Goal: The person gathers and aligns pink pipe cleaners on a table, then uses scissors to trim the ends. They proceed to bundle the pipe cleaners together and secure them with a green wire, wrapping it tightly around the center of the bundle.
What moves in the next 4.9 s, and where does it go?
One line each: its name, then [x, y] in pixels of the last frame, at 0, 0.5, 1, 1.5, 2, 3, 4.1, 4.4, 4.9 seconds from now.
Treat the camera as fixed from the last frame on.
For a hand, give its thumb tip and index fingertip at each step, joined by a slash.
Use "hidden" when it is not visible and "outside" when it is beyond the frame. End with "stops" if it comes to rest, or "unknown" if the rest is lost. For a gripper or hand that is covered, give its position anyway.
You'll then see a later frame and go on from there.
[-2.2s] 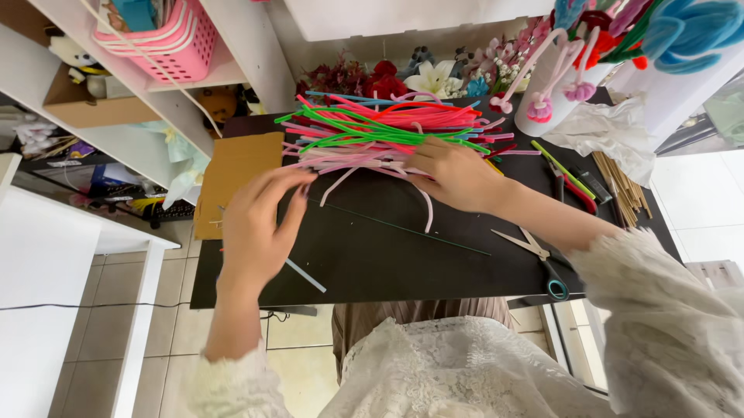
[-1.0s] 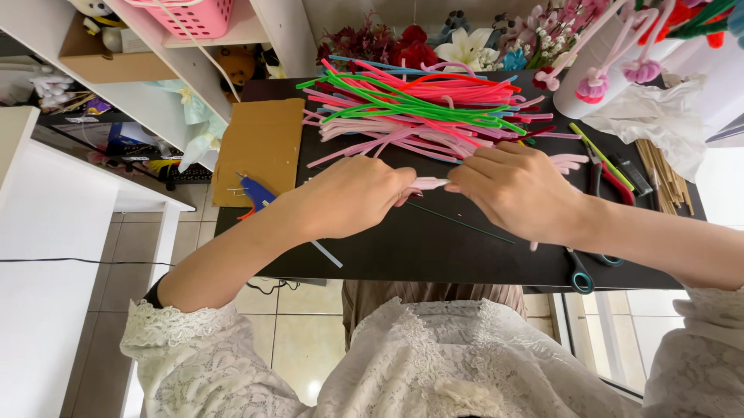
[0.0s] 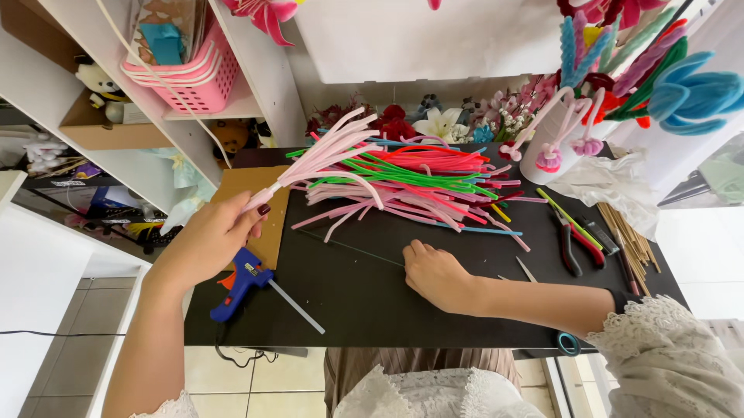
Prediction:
bundle of pale pink pipe cleaners: [282, 182] [305, 169] [383, 175] [367, 200] [367, 200] [367, 200] [367, 200] [363, 197] [293, 162]
thin green floral wire: [389, 261] [420, 265] [429, 168] [418, 176] [418, 201] [404, 205] [370, 184] [452, 230] [430, 251]
left hand: [258, 210]/[256, 234] [284, 197]/[289, 196] [404, 213]/[413, 171] [432, 180]/[429, 170] [344, 117]/[343, 109] [391, 154]/[389, 144] [312, 162]/[317, 158] [366, 208]/[346, 186] [277, 174]/[293, 180]
right hand: [411, 271]/[416, 266] [471, 259]/[457, 268] [450, 199]/[434, 201] [433, 211]/[423, 207] [441, 231]/[434, 226] [399, 199]/[391, 195] [467, 253]/[461, 247] [536, 247]/[527, 246] [534, 262]/[527, 263]

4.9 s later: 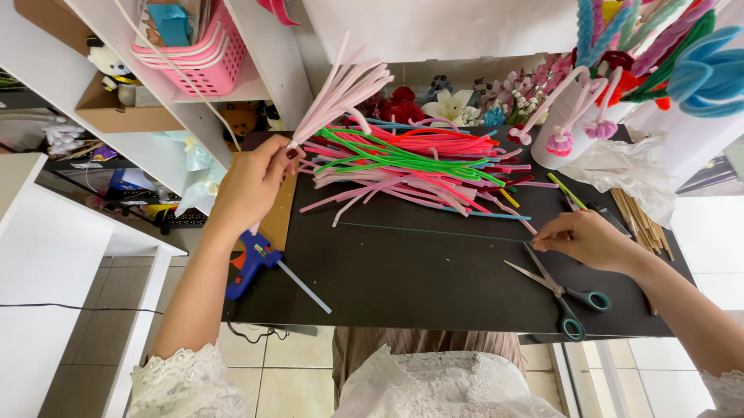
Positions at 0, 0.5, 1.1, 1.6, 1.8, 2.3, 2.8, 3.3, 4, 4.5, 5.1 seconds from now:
bundle of pale pink pipe cleaners: [298, 139] [405, 213] [442, 286] [431, 317] [414, 322] [241, 237] [176, 168] [132, 192] outside [54, 380] [97, 292]
thin green floral wire: [436, 232] [420, 228] stops
left hand: [282, 152]/[298, 159] [387, 226]/[389, 222] [402, 293]/[403, 309] [414, 318]/[396, 337] [387, 322]/[369, 342] [215, 267]/[224, 284] [183, 197]/[206, 201] [141, 206]/[161, 208] outside/[12, 378] [58, 366]/[90, 358] [96, 298]/[120, 291]
right hand: [541, 244]/[534, 246] [436, 237]/[434, 216] [424, 286]/[429, 284] [456, 304]/[450, 313] [476, 308]/[475, 313] [518, 231]/[503, 234] [355, 204]/[348, 199] [379, 175]/[374, 170] [519, 198]/[517, 193] [520, 219]/[517, 217] [460, 192]/[450, 182]

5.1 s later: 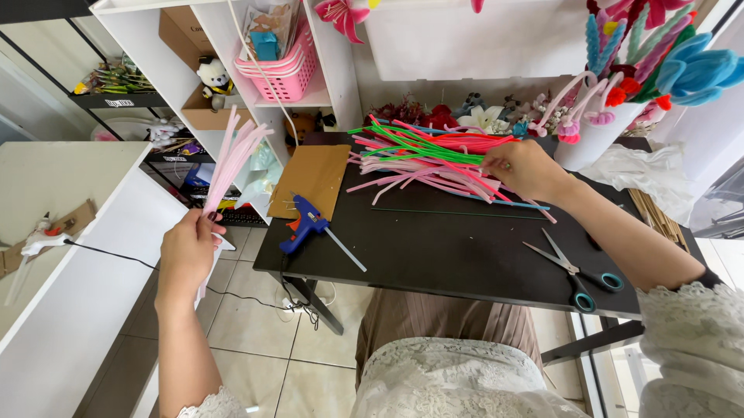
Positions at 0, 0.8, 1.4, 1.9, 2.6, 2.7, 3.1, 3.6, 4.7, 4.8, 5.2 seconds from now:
bundle of pale pink pipe cleaners: [213, 206] [216, 219] [247, 228] [291, 216] [292, 182] [297, 174] [299, 143] [307, 124] [449, 181] [451, 181] [458, 181]
left hand: [205, 218]/[218, 221] [212, 229]/[219, 224] [239, 225]/[244, 223] [277, 214]/[279, 210] [283, 198]/[283, 195] [289, 195]/[290, 192] [278, 188]/[285, 190] [281, 172]/[290, 177] [421, 217]/[419, 226] [419, 214]/[417, 223] [431, 223]/[441, 217]
right hand: [491, 172]/[482, 165] [420, 156]/[418, 152] [441, 164]/[436, 159] [468, 170]/[462, 166] [399, 179]/[398, 175] [386, 175]/[385, 172] [408, 204]/[414, 187] [381, 194]/[354, 180] [468, 223]/[463, 226] [470, 224]/[467, 225] [471, 221]/[467, 216]

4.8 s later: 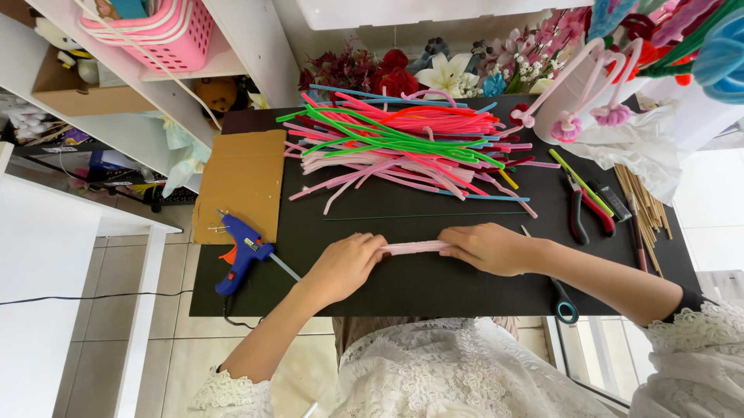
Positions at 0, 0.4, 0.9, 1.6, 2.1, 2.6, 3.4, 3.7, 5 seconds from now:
bundle of pale pink pipe cleaners: [423, 247] [432, 244] [433, 252] [435, 255] [439, 249] [436, 263] stops
thin green floral wire: [424, 215] [424, 215] [424, 215] [424, 215] [424, 215] [404, 217] [442, 125] [466, 111] [416, 229]
left hand: [382, 252]/[382, 258] [398, 255]/[410, 245] [410, 257]/[411, 251] [411, 275]/[419, 264] [373, 258]/[383, 235] [349, 220]/[358, 203] [243, 235]/[238, 216] [310, 257]/[321, 232] [353, 193]/[361, 183]
right hand: [445, 251]/[440, 244] [446, 248]/[440, 240] [437, 259]/[440, 245] [437, 173]/[438, 174] [418, 140]/[416, 136] [416, 215]/[423, 219] [444, 139]/[444, 135] [469, 112]/[471, 116] [408, 166]/[410, 167]

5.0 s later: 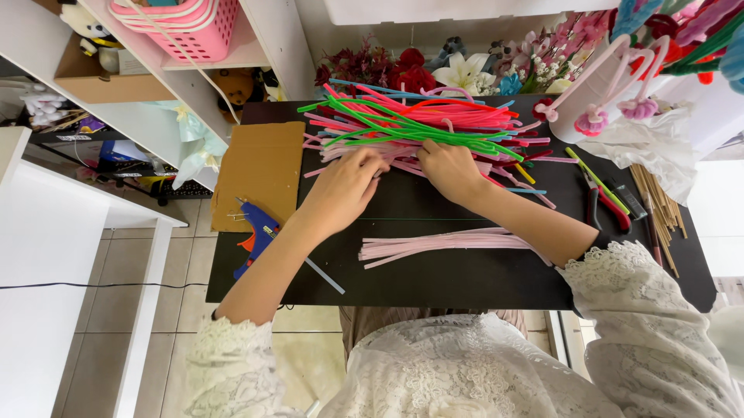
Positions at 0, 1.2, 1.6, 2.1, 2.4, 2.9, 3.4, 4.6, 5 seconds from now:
thin green floral wire: [436, 218] hidden [626, 76] outside [643, 151] [595, 178] [593, 186] [590, 185] [555, 202]
left hand: [374, 182]/[383, 172] [349, 165]/[363, 150] [465, 317]/[479, 276] [459, 279]/[483, 249] [516, 164]/[519, 123] [509, 158]/[506, 142] [513, 166]/[505, 152] [507, 170]/[502, 157] [473, 153]/[467, 142]
right hand: [426, 160]/[428, 160] [452, 161]/[437, 163] [628, 56]/[638, 45] [631, 88]/[660, 84] [566, 134]/[577, 129] [562, 164]/[568, 157] [562, 172]/[566, 170] [543, 172]/[556, 173] [595, 231]/[587, 222]

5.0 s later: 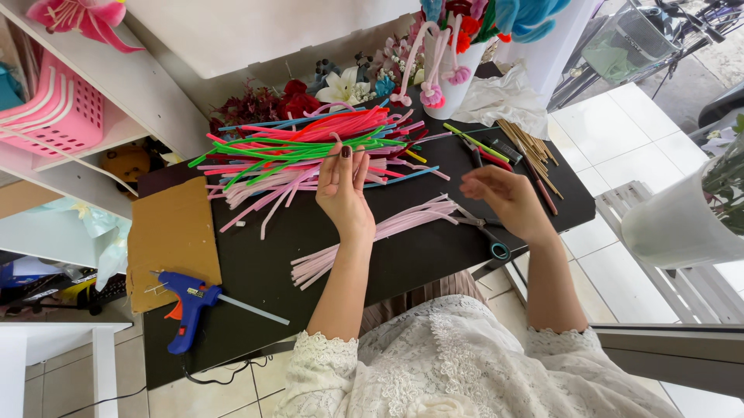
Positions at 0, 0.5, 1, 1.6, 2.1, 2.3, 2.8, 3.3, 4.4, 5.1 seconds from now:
thin green floral wire: [424, 171] [451, 165] [462, 147] [409, 167] [411, 164] [403, 161] [385, 169] [382, 179] [353, 156] [365, 163]
red and black pliers: [484, 158] [484, 158] [484, 158] [484, 158] [484, 158] [484, 158] [484, 158] [486, 165] [416, 195] [380, 200]
left hand: [345, 153]/[340, 145] [388, 165]/[382, 159] [338, 170]/[334, 143] [367, 169]/[343, 130] [306, 165]/[307, 152] [286, 167]/[280, 154] [251, 177]/[230, 169] [247, 180]/[227, 179] [225, 198]/[216, 195] [244, 193]/[235, 190]
right hand: [469, 185]/[462, 180] [543, 164]/[538, 134] [496, 150]/[478, 152] [439, 172]/[426, 169] [467, 162]/[468, 157] [477, 155]/[475, 154] [480, 164]/[484, 161] [486, 173]/[497, 164] [402, 232]/[431, 217] [367, 229]/[381, 221]

